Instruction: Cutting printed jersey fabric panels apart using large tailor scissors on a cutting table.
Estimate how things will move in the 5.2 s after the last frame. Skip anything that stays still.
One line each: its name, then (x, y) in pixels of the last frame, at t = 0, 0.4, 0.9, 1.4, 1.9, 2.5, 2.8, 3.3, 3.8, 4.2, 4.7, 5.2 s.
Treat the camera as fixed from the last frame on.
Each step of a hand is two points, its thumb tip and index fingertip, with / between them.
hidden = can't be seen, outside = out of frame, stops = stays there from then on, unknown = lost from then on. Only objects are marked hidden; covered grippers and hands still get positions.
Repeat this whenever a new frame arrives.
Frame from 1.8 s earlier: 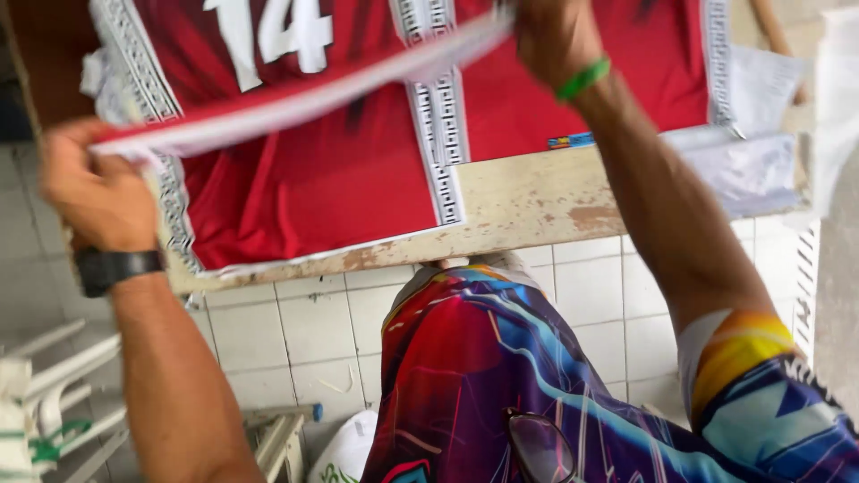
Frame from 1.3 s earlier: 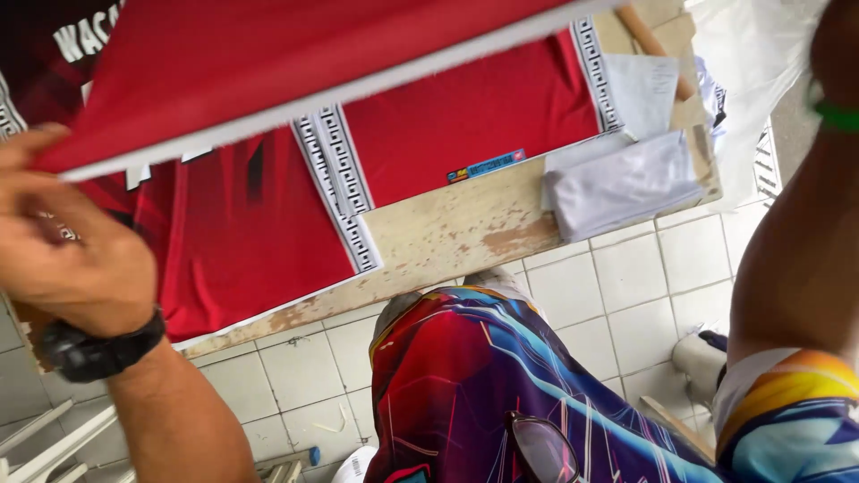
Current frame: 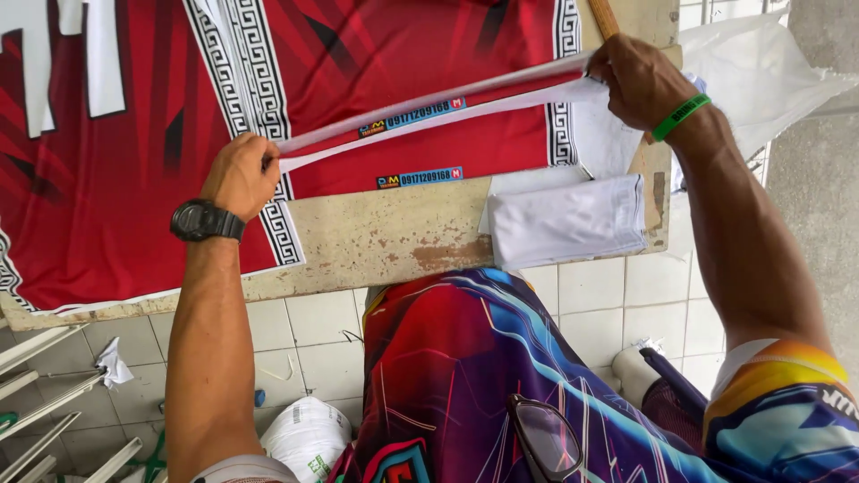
red jersey back panel printed ROLLON 14, white on the reverse: (416, 47) (416, 50) (415, 53) (415, 57) (409, 123) (412, 112) (400, 102) (418, 169) (429, 209) (492, 205) (516, 180) (563, 228)
red jersey front panel printed Compound 71: (423, 107) hidden hidden hidden hidden outside stops

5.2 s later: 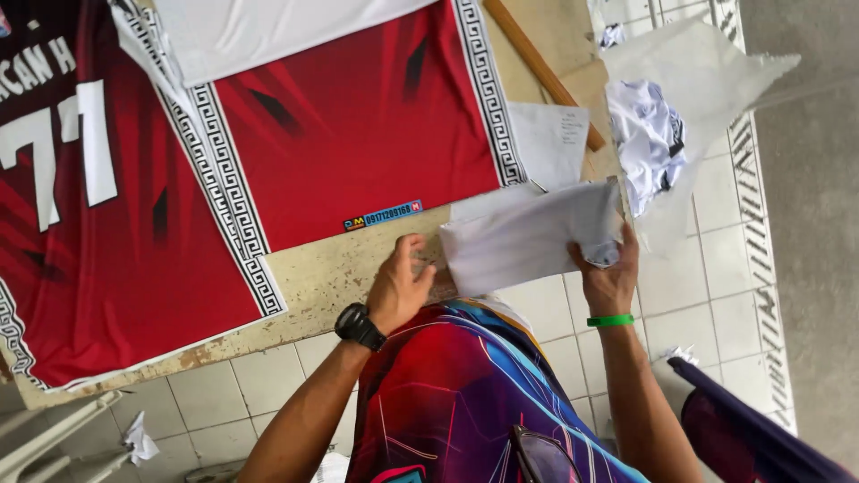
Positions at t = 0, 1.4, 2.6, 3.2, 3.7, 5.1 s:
red jersey front panel printed Compound 71: (289, 27) outside (291, 34) (285, 109) (222, 177) (222, 177)
red jersey back panel printed WACAN H. 77: (87, 188) (87, 188) (87, 188) (87, 188) (160, 244) (177, 249)
left hand: (429, 265)/(420, 237) outside (268, 249)/(265, 239) (227, 306)/(221, 297) (119, 347)/(113, 340) (53, 371)/(30, 376)
right hand: (562, 245)/(628, 219) outside (523, 181)/(513, 172) (459, 208)/(452, 203) (245, 320)/(250, 309) (248, 301)/(262, 301)

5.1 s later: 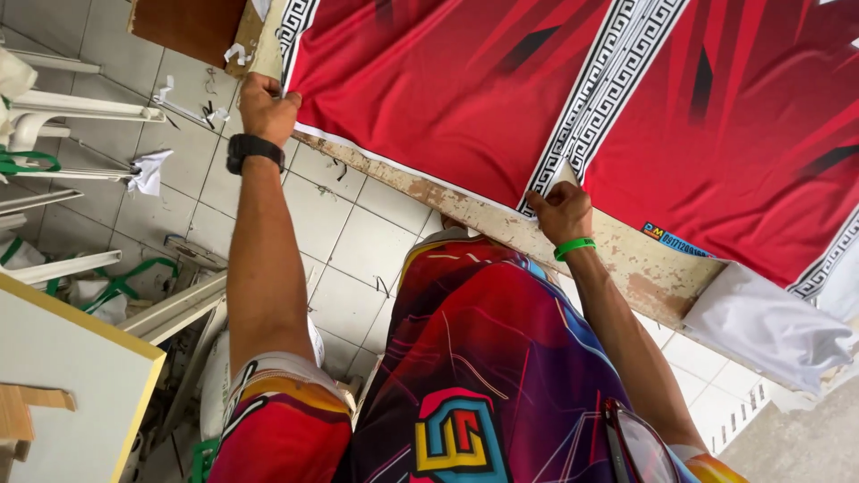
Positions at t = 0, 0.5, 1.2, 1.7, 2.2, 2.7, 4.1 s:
red jersey back panel printed WACAN H. 77: (443, 74) (435, 74) (432, 50) (436, 47) (446, 59) (451, 55) (458, 53)
left hand: (297, 96)/(279, 84) (282, 110)/(256, 78) (408, 166)/(384, 117) (366, 140)/(359, 110) (309, 135)/(293, 115) (297, 104)/(275, 103) (291, 106)/(274, 105)
right hand: (529, 193)/(549, 206) (533, 201)/(558, 195) (542, 126)/(557, 124) (569, 136)/(576, 132) (532, 209)/(547, 201) stops

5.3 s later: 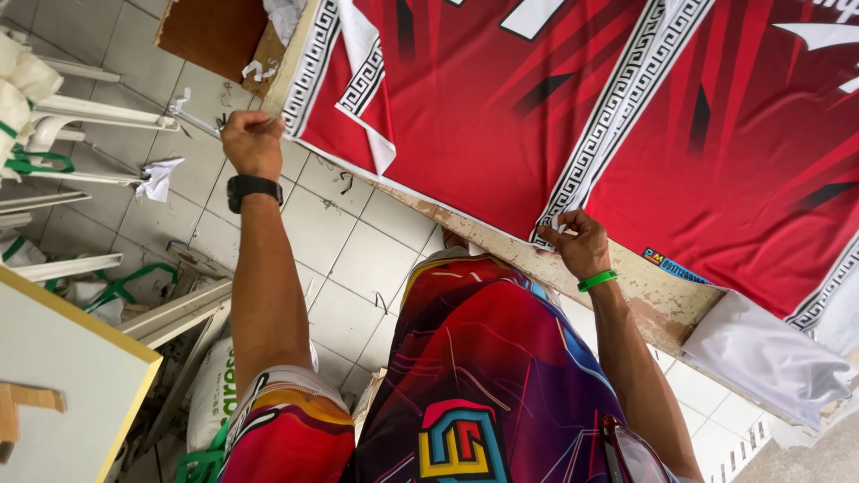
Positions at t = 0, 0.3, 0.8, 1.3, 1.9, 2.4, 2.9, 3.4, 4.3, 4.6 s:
left hand: (283, 114)/(267, 114) (304, 117)/(279, 114) (296, 118)/(287, 118) (309, 104)/(291, 96) (292, 99)/(287, 98) (299, 106)/(288, 108) (325, 122)/(305, 122) (295, 136)/(265, 115) (405, 100)/(395, 98) (304, 110)/(298, 102)

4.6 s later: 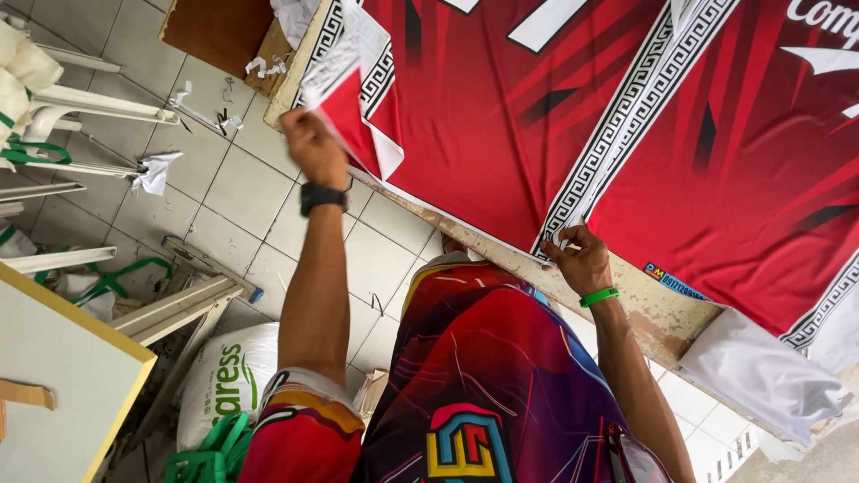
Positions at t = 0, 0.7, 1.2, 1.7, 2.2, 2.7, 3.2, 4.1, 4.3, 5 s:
red jersey front panel printed Compound 71: (758, 141) (758, 141) (758, 141) (758, 141) (758, 141) (758, 141) (758, 141) (758, 141) (758, 141) outside
red jersey back panel printed WACAN H. 77: (481, 97) (482, 102) (475, 96) (485, 89) (488, 45) (482, 41) (488, 45) (511, 29) (532, 9) (562, 19)
left hand: (316, 118)/(310, 110) (294, 116)/(275, 105) (311, 107)/(305, 104) (345, 114)/(323, 89) (417, 45)/outside (468, 14)/outside (517, 198)/(523, 190) (522, 218)/(528, 206) (537, 241)/(545, 230) (552, 247)/(556, 241)
right hand: (538, 248)/(553, 242) (541, 246)/(557, 241) (539, 245)/(556, 239) (543, 246)/(560, 244) (563, 229)/(572, 224) (567, 159)/(582, 142) (542, 235)/(543, 240) (542, 244)/(557, 241) (548, 258)/(561, 252) (645, 262)/(648, 252)

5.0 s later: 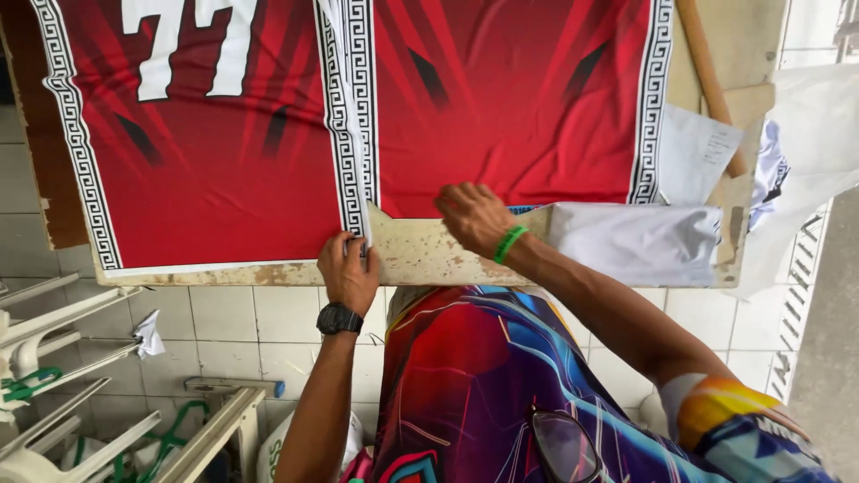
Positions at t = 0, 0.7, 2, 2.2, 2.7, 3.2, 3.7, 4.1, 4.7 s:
red jersey front panel printed Compound 71: (510, 74) (501, 69) outside outside outside outside (525, 18) (529, 62) (529, 62)
red jersey back panel printed WACAN H. 77: (201, 87) (206, 108) (208, 66) (212, 71) (213, 69) (208, 56) (199, 53) (199, 62) (214, 52)
left hand: (370, 250)/(364, 244) (365, 253)/(360, 253) (334, 228)/(336, 217) (334, 227)/(337, 217) (334, 225)/(337, 217) (340, 230)/(343, 208) (342, 237)/(346, 215) (369, 264)/(373, 250) (425, 240)/(427, 226)
right hand: (441, 219)/(438, 209) (471, 197)/(470, 187) outside outside outside outside outside (402, 234)/(402, 228) (656, 151)/(663, 141)

